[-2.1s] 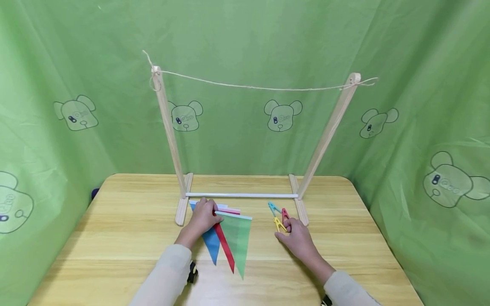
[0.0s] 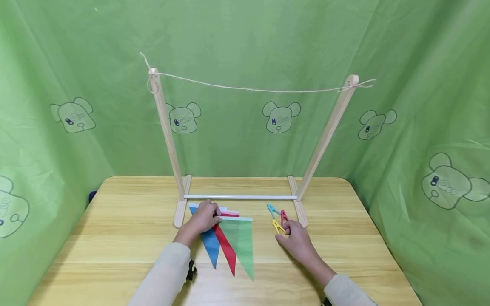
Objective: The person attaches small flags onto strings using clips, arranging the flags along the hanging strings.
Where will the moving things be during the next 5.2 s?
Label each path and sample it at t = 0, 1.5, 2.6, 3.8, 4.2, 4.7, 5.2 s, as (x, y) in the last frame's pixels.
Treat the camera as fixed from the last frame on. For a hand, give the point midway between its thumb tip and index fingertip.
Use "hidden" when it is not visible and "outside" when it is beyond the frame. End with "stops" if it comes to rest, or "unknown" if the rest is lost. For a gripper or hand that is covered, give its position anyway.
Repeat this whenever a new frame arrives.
green triangular flag: (240, 238) (242, 232) (237, 226) (240, 212) (245, 205) (244, 196) (246, 189)
yellow clothes clip: (277, 227) (280, 220) (283, 212) (288, 192) (291, 184) (292, 179) (296, 170)
left hand: (233, 217) (236, 213) (239, 204) (240, 195) (244, 190) (245, 180) (247, 172)
right hand: (291, 231) (293, 223) (297, 214) (302, 193) (305, 186) (307, 180) (311, 171)

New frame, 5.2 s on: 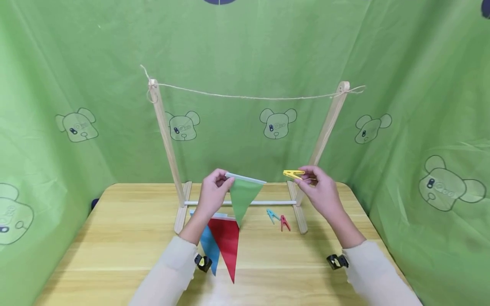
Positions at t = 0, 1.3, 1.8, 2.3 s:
green triangular flag: (243, 193) (250, 175) (255, 167) (263, 161)
yellow clothes clip: (293, 174) (302, 153) (305, 142) (311, 130)
left hand: (245, 177) (250, 159) (254, 151) (262, 144)
right hand: (308, 175) (317, 153) (321, 143) (328, 131)

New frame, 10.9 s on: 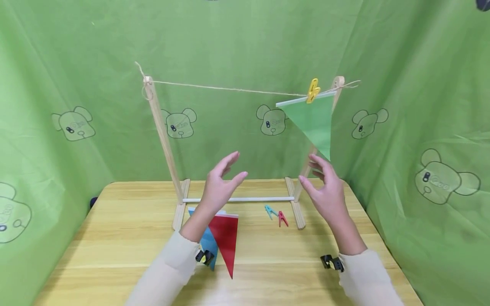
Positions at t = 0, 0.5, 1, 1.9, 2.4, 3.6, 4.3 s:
left hand: (255, 162) (250, 182) (242, 193) (229, 208) (227, 209) (223, 214) (223, 216)
right hand: (316, 165) (308, 185) (302, 200) (295, 213) (291, 220) stops

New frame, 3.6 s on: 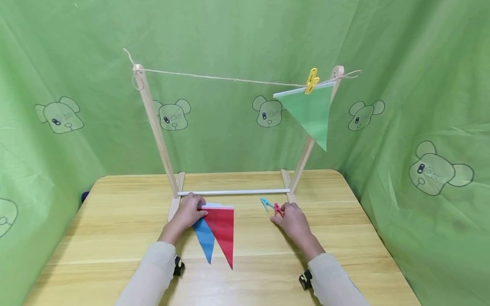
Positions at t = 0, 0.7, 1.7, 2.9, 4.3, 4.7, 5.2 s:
red triangular flag: (221, 227) (222, 227) (222, 227) (222, 225) (223, 219) (222, 216) (223, 210)
red clothes clip: (278, 210) (279, 210) (280, 211) (281, 210) (284, 197) (286, 194) (285, 190)
left hand: (219, 208) (218, 209) (219, 211) (219, 209) (224, 199) (226, 197) (225, 190)
right hand: (287, 215) (289, 215) (290, 215) (292, 213) (296, 198) (298, 196) (297, 191)

